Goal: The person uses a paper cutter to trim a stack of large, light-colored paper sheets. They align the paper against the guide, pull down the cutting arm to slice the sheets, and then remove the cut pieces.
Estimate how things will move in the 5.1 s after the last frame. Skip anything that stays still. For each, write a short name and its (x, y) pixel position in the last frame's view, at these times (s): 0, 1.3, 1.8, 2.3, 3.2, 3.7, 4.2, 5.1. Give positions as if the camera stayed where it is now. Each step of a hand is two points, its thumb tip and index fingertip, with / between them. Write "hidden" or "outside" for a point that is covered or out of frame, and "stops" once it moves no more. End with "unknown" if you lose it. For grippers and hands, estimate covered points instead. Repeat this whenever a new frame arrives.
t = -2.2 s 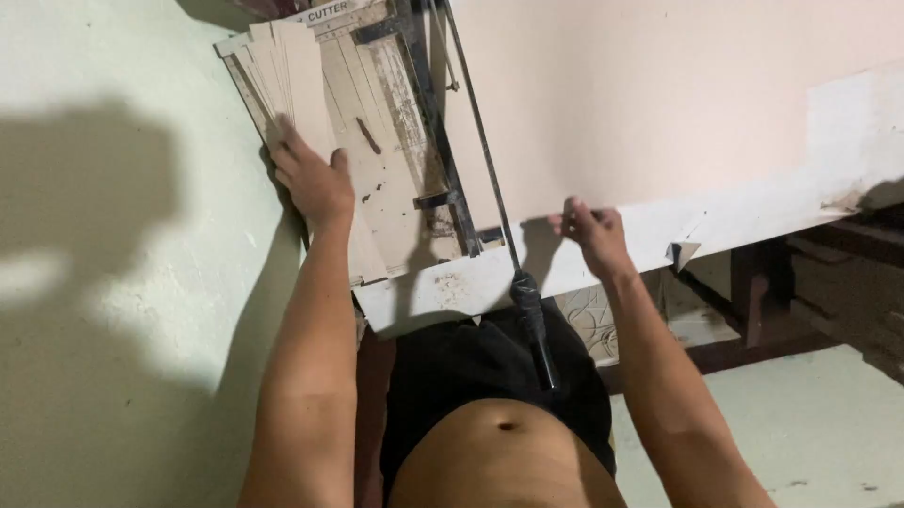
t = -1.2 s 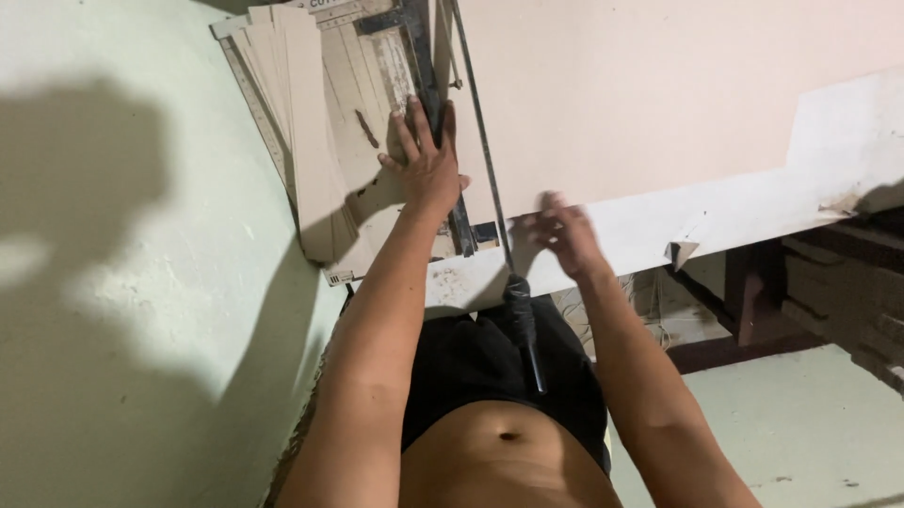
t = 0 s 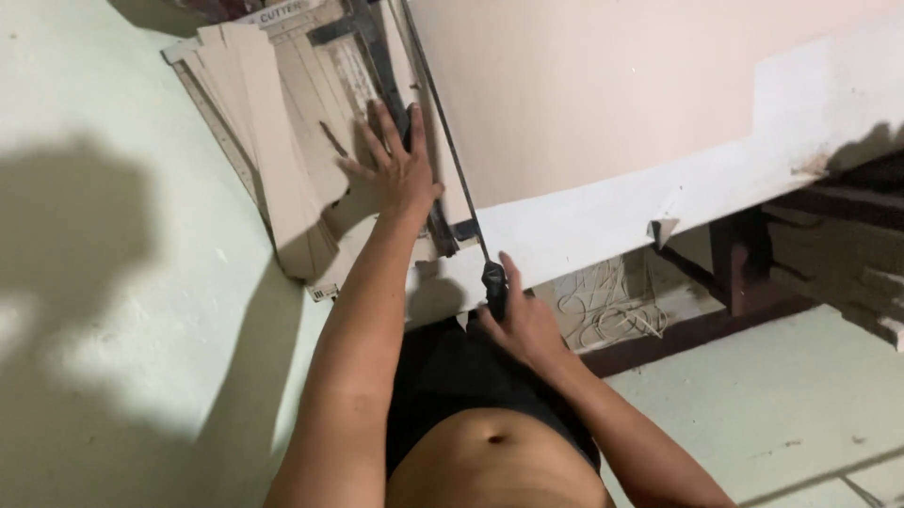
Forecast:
black-handled paper cutter arm: (463, 190) (465, 186) (465, 186) (457, 172) (468, 188) stops
large beige paper sheet: (586, 78) (569, 90) (583, 87) (583, 87) (583, 87) (677, 117) (732, 101) (593, 121)
beige paper strip: (410, 92) (269, 125) (275, 142) (275, 142) hidden hidden hidden hidden
beige paper strip: hidden hidden hidden (428, 122) (288, 143) (275, 136) (273, 137) (269, 144)
left hand: (438, 184)/(412, 106) (338, 175)/(290, 110) (444, 196)/(416, 118) (442, 197)/(417, 116) (355, 248)/(356, 253) (314, 169)/(238, 155) (329, 200)/(250, 179) (329, 235)/(271, 217)
right hand: (481, 312)/(503, 254) (548, 185)/(541, 205) (493, 266)/(522, 209) (488, 288)/(497, 245) (574, 190)/(579, 191) (717, 204)/(704, 222) outside (561, 221)/(571, 232)

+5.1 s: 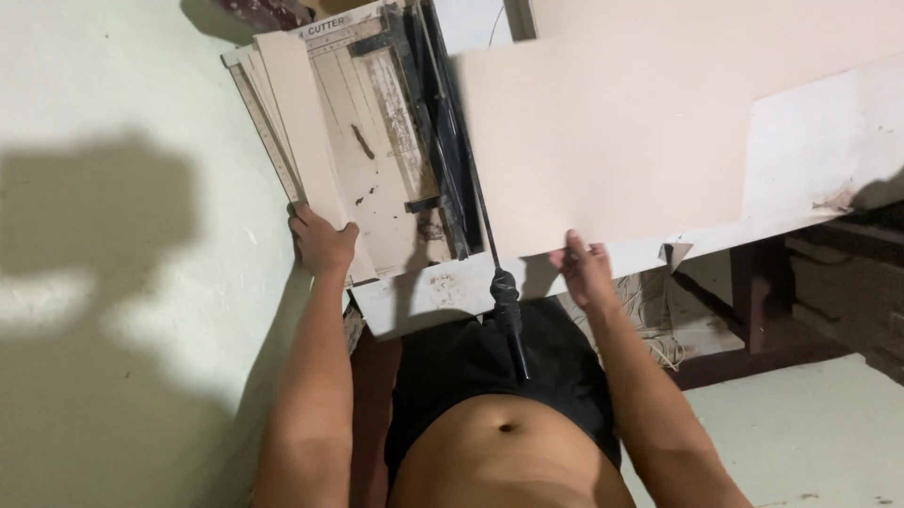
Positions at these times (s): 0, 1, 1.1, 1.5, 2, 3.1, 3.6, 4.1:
black-handled paper cutter arm: (480, 198) (480, 198) (475, 181) (479, 185) (485, 194) (477, 178) (481, 193) (484, 192)
large beige paper sheet: (605, 138) (571, 99) (571, 99) (571, 99) (571, 99) (571, 99) (571, 99) (575, 116)
beige paper strip: hidden hidden hidden (462, 159) (352, 145) (311, 135) (311, 135) hidden
beige paper strip: hidden hidden hidden hidden hidden hidden (448, 125) (319, 128)
left hand: (352, 229)/(302, 208) (451, 197)/(437, 117) (454, 196)/(438, 120) (456, 193)/(449, 126) (384, 231)/(386, 244) (457, 191)/(437, 117) (462, 182)/(465, 165) (360, 222)/(366, 229)
right hand: (571, 233)/(582, 245) (486, 277)/(517, 232) (475, 313)/(505, 255) (485, 309)/(515, 257) (576, 195)/(591, 205) (481, 317)/(511, 261) (498, 320)/(521, 264) (585, 202)/(589, 216)

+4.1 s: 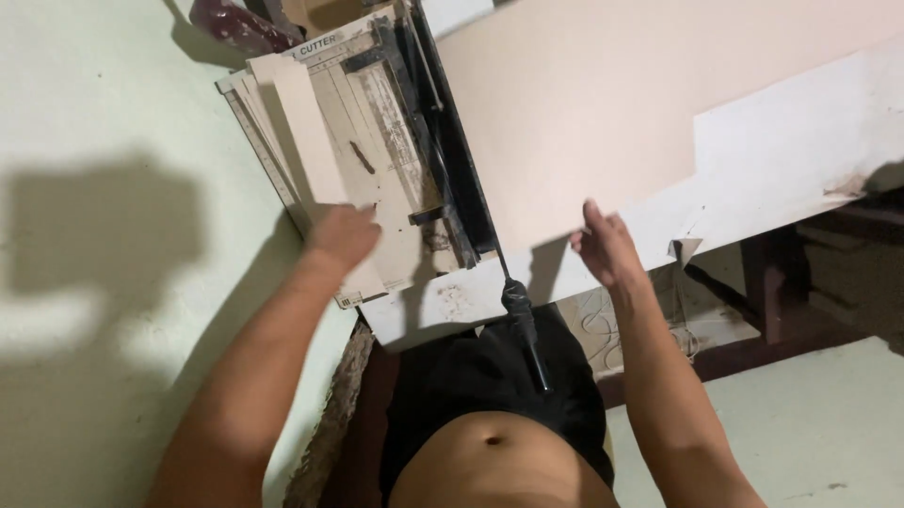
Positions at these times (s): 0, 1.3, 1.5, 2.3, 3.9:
large beige paper sheet: (572, 120) (552, 113) (552, 113) (553, 111) (529, 115)
beige paper strip: hidden (460, 162) (444, 139) (312, 149) (309, 157)
left hand: (361, 240)/(368, 246) (460, 194)/(446, 129) (469, 203)/(470, 204) (362, 227)/(360, 208) (451, 184)/(464, 177)
right hand: (588, 205)/(592, 219) (497, 326)/(525, 269) (524, 283)/(522, 261) (568, 198)/(571, 204) (511, 319)/(525, 277)

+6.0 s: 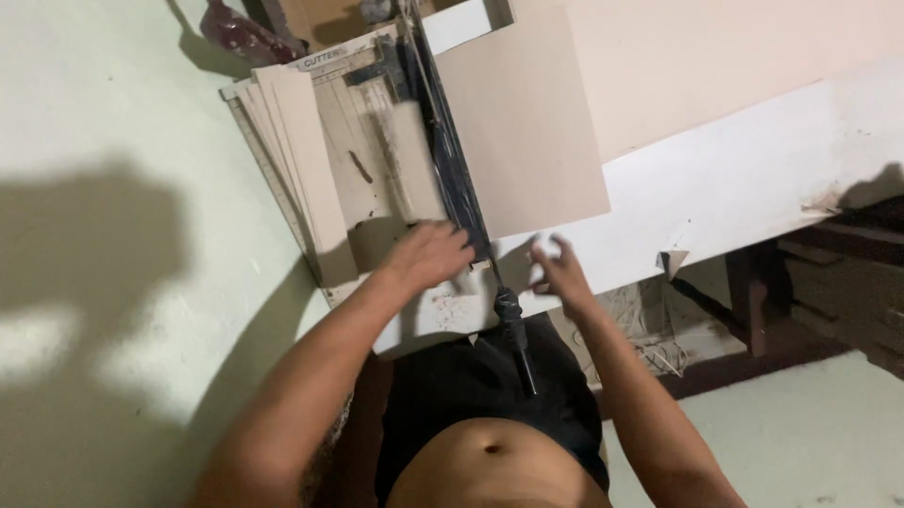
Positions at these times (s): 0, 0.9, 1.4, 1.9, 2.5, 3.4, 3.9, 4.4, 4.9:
large beige paper sheet: (523, 130) (505, 139) (508, 136) (508, 136) (510, 142) (494, 138) (494, 138) (488, 131) (514, 142)
beige paper strip: (415, 162) (314, 172) (314, 172) (314, 172) hidden hidden hidden hidden hidden
beige paper strip: hidden hidden (450, 158) (409, 176) (315, 174) (318, 167) (318, 167) hidden hidden
beige paper strip: hidden hidden hidden hidden hidden hidden (444, 134) (328, 167) (305, 161)
left hand: (457, 254)/(450, 261) (456, 219)/(434, 155) (455, 220)/(437, 151) (422, 256)/(430, 264) (408, 245)/(412, 226) (456, 218)/(435, 152) (461, 220)/(466, 185) (388, 263)/(389, 261) (352, 239)/(352, 205)
right hand: (535, 244)/(547, 242) (514, 238)/(515, 259) (496, 314)/(508, 269) (555, 222)/(580, 201) (581, 210)/(588, 183) (477, 338)/(510, 277) (488, 334)/(517, 278) (507, 222)/(557, 193) (558, 211)/(562, 192)

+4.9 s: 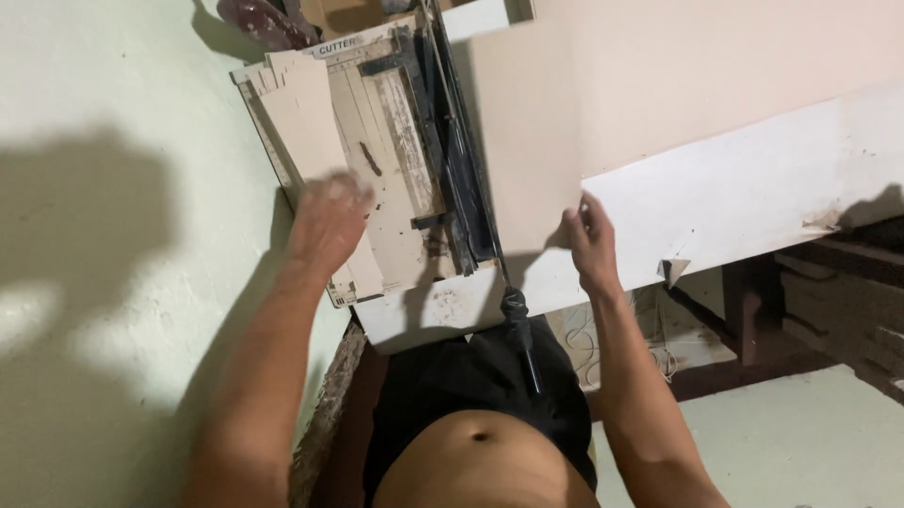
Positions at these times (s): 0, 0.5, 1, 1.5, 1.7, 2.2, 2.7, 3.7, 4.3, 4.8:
black-handled paper cutter arm: (489, 212) (489, 212) (489, 212) (477, 189) (481, 190) (491, 209) (491, 209) (491, 209) (479, 190) (489, 212)
large beige paper sheet: (525, 141) (485, 142) (486, 139) (500, 142) (500, 142) (500, 142) (498, 135) (475, 146) (493, 138) (493, 138)
beige paper strip: hidden hidden hidden (458, 147) (458, 147) (454, 159) (315, 143) (314, 159) stops
beige paper strip: hidden hidden hidden hidden hidden hidden hidden hidden (457, 144) (439, 169)
left hand: (358, 230)/(359, 196) (375, 198)/(338, 149) (460, 215)/(442, 149) (462, 215)/(445, 143) (462, 216)/(444, 143) (476, 251)/(474, 253) (358, 228)/(368, 201) (465, 216)/(448, 146) (463, 215)/(447, 144) (452, 256)/(455, 250)
right hand: (566, 213)/(570, 194) (521, 203)/(531, 184) (528, 232)/(538, 201) (496, 307)/(510, 269) (497, 306)/(508, 267) (531, 265)/(534, 243) (524, 212)/(552, 194) (514, 214)/(513, 193) (493, 303)/(508, 272) (526, 221)/(537, 214)

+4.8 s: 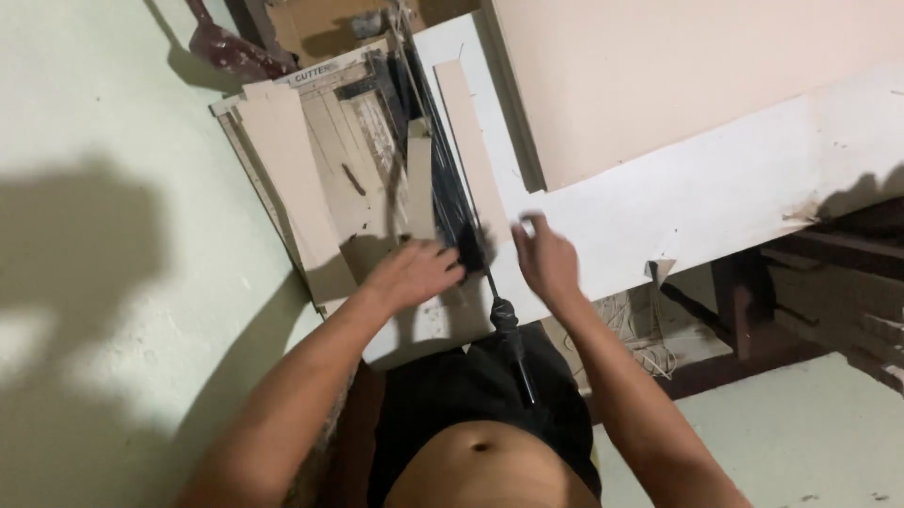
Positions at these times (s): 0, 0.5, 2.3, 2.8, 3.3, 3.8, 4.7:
black-handled paper cutter arm: (472, 223) (472, 223) (467, 205) (472, 222) stops
large beige paper sheet: (472, 151) (463, 149) (446, 169) (426, 178) (296, 176) stops
beige paper strip: (421, 183) (298, 175) (303, 187) (303, 187) hidden hidden hidden
thin paper sliver: (460, 49) (460, 49) (460, 49) (460, 49) (484, 135) (486, 128) (491, 151)
thin paper sliver: hidden hidden (466, 157) (466, 157) (479, 150) (480, 140) (483, 151)
left hand: (440, 269)/(442, 262) (334, 252)/(355, 239) (450, 223)/(427, 157) (449, 262)/(455, 257) (331, 245)/(335, 232) (342, 229)/(279, 202) (425, 227)/(375, 179)
right hand: (509, 231)/(519, 223) (494, 205)/(504, 185) (493, 321)/(501, 278) (513, 292)/(500, 282) (489, 216)/(499, 200) (492, 218)/(499, 198) (579, 136)/(589, 162)

